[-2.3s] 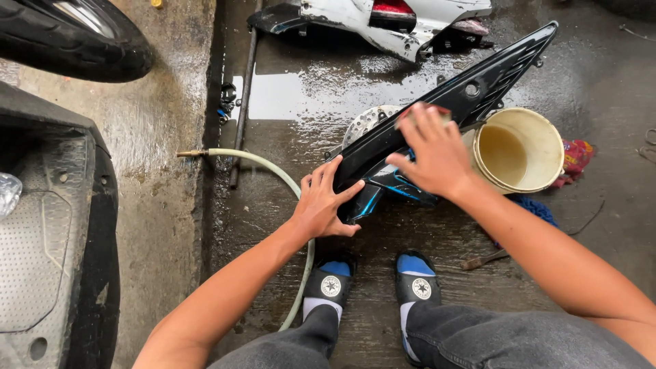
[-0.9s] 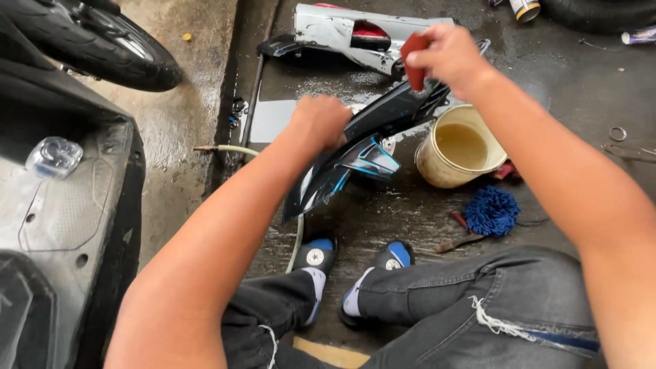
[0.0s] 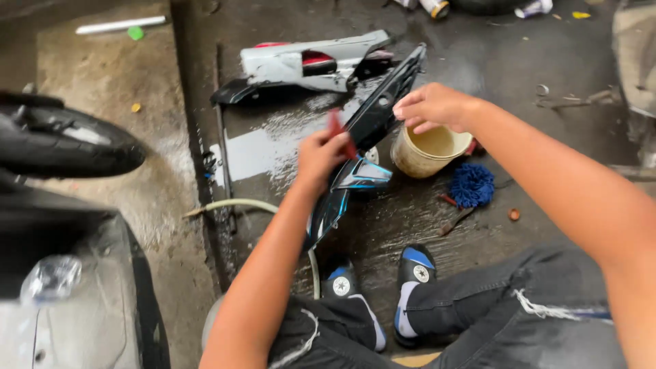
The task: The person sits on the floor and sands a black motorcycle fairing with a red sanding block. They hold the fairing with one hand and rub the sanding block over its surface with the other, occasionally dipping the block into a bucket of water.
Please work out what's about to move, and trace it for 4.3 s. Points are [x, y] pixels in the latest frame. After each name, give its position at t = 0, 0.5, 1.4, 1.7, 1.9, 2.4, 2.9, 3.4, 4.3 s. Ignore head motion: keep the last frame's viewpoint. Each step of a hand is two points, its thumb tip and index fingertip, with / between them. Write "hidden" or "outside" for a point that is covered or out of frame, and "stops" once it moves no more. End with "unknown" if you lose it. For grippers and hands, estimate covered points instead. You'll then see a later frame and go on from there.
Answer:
black motorcycle fairing with blue stripes: [361, 131] [347, 140] [332, 177] [326, 171] [320, 174] [316, 175] stops
red sanding block: [341, 133] [320, 152] [348, 143] [366, 139] [365, 141] [342, 149] [339, 141] [322, 159] [351, 121]
left hand: [346, 134]/[340, 134] [325, 148]/[320, 145] [347, 142]/[343, 133] [338, 190]/[313, 161] [325, 191]/[307, 163] [322, 195]/[300, 171] stops
right hand: [398, 114]/[398, 107] [421, 135]/[425, 139] [349, 150]/[345, 136] [371, 153]/[362, 134] [372, 154]/[362, 133] [355, 156]/[338, 147] [344, 165]/[333, 141] [335, 180]/[313, 161] [357, 146]/[346, 125]

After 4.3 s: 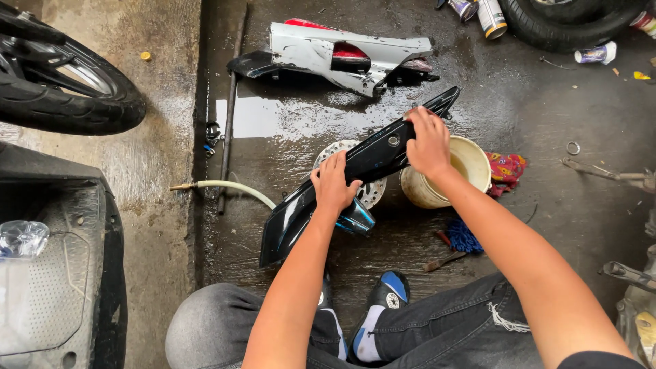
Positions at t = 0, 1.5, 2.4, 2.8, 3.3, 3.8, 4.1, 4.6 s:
red sanding block: [416, 114] [369, 157] [409, 146] [379, 152] [371, 156] [376, 146] [415, 120] [386, 139]
right hand: [414, 143]/[409, 116] [363, 188]/[349, 162] [403, 174]/[396, 145] [385, 181]/[367, 156] [375, 183]/[357, 161] [385, 176]/[367, 152] [414, 141]/[405, 118] [398, 165]/[377, 147]

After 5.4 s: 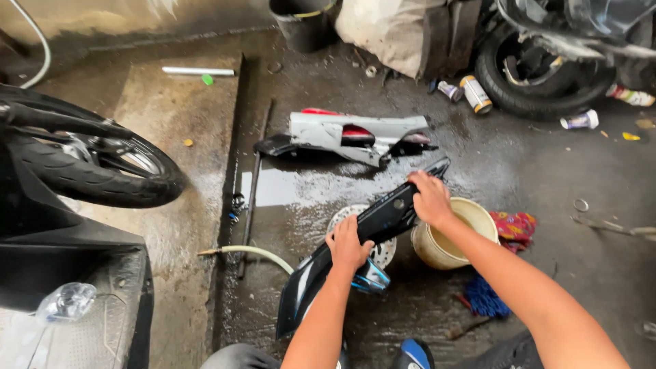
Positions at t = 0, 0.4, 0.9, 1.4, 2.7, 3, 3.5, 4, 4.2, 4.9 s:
black motorcycle fairing with blue stripes: [367, 225] [365, 225] [365, 225] [364, 224] [359, 232] [355, 236] [364, 226] [367, 225] [362, 234] [368, 226]
red sanding block: [418, 177] [384, 205] [389, 199] [392, 197] [378, 212] [363, 223] [360, 230] [361, 233] [370, 220] [391, 196]
left hand: [372, 244]/[355, 216] [369, 244]/[351, 216] [368, 245]/[351, 217] [367, 244]/[350, 217] [360, 304]/[329, 238] [350, 296]/[331, 234] [365, 285]/[339, 232] [369, 288]/[342, 239] stops
right hand: [417, 196]/[409, 177] [396, 228]/[374, 209] [397, 222]/[380, 203] [398, 222]/[384, 200] [385, 237]/[369, 213] [377, 247]/[355, 227] [367, 259]/[347, 239] [370, 260]/[349, 242] [382, 245]/[361, 226] [400, 220]/[382, 201]

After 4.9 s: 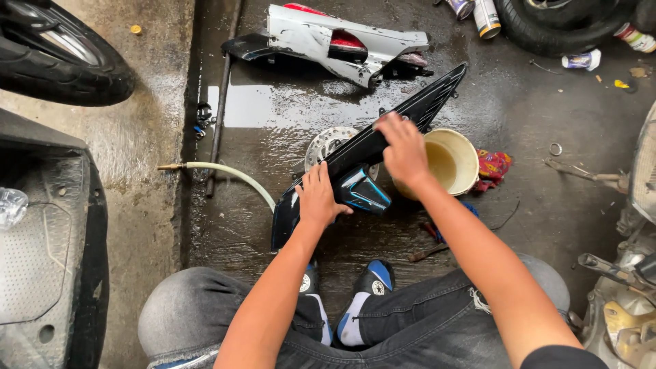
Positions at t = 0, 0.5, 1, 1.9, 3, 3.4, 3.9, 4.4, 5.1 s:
red sanding block: [387, 121] [364, 143] [354, 151] [370, 135] [359, 147] [404, 114] [427, 88] [424, 93] [432, 93]
right hand: [393, 148]/[376, 125] [370, 172]/[350, 152] [362, 178]/[344, 158] [376, 163]/[360, 140] [363, 176]/[346, 156] [399, 146]/[391, 117] [424, 114]/[415, 89] [419, 118]/[413, 95] [424, 112]/[419, 90]

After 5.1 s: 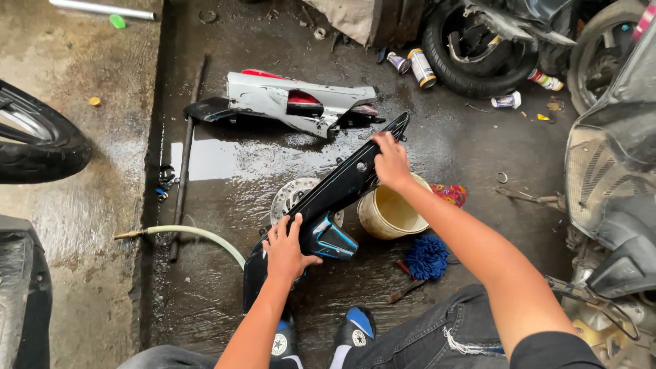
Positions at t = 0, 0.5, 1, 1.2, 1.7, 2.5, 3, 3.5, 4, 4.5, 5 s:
black motorcycle fairing with blue stripes: [328, 197] [325, 199] [310, 200] [310, 205] [316, 195] [316, 191] [317, 191] [315, 193] [318, 197] [318, 194] [315, 199]
red sanding block: [382, 138] [344, 187] [321, 196] [323, 196] [309, 205] [311, 193] [296, 212] [302, 207] [342, 174] [345, 164] [323, 187]
left hand: [319, 263]/[298, 216] [319, 263]/[297, 216] [317, 261]/[293, 213] [321, 263]/[287, 217] [315, 259]/[277, 219] [311, 255]/[267, 218] [310, 252]/[270, 219] [312, 259]/[288, 214] [313, 260]/[285, 217] stops
right hand: [378, 156]/[371, 136] [352, 219]/[335, 191] [327, 226]/[307, 203] [335, 221]/[315, 202] [314, 233]/[295, 213] [320, 217]/[303, 199] [306, 236]/[286, 226] [313, 232]/[293, 217] [345, 199]/[332, 178] [350, 191]/[337, 170] [331, 211]/[315, 193]

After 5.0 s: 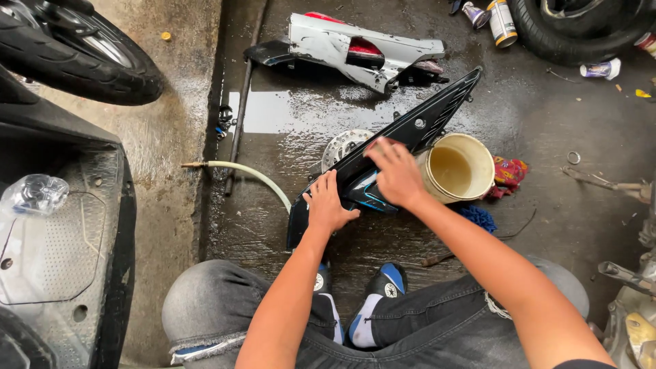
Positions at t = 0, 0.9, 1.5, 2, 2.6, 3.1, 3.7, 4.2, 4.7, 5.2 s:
black motorcycle fairing with blue stripes: [367, 157] [375, 156] [377, 154] [377, 154] [379, 154] [377, 153] [372, 157] [368, 149] [359, 148] [355, 145]
red sanding block: [377, 146] [416, 129] [402, 145] [405, 143] [417, 118] [408, 121] [387, 139] [375, 140] [371, 138] [345, 151]
left hand: [358, 214]/[334, 172] [358, 214]/[335, 172] [358, 213]/[334, 172] [358, 213]/[335, 172] [360, 215]/[335, 174] [358, 213]/[334, 172] [358, 214]/[334, 172] [356, 210]/[340, 176] [346, 198]/[341, 176] [344, 198]/[341, 177]
right hand: [382, 171]/[368, 151] [411, 157]/[407, 129] [394, 177]/[397, 146] [395, 170]/[402, 144] [409, 141]/[405, 119] [403, 150]/[397, 124] [384, 168]/[378, 142] [374, 171]/[364, 145] [375, 165]/[360, 143] [352, 169]/[343, 159]

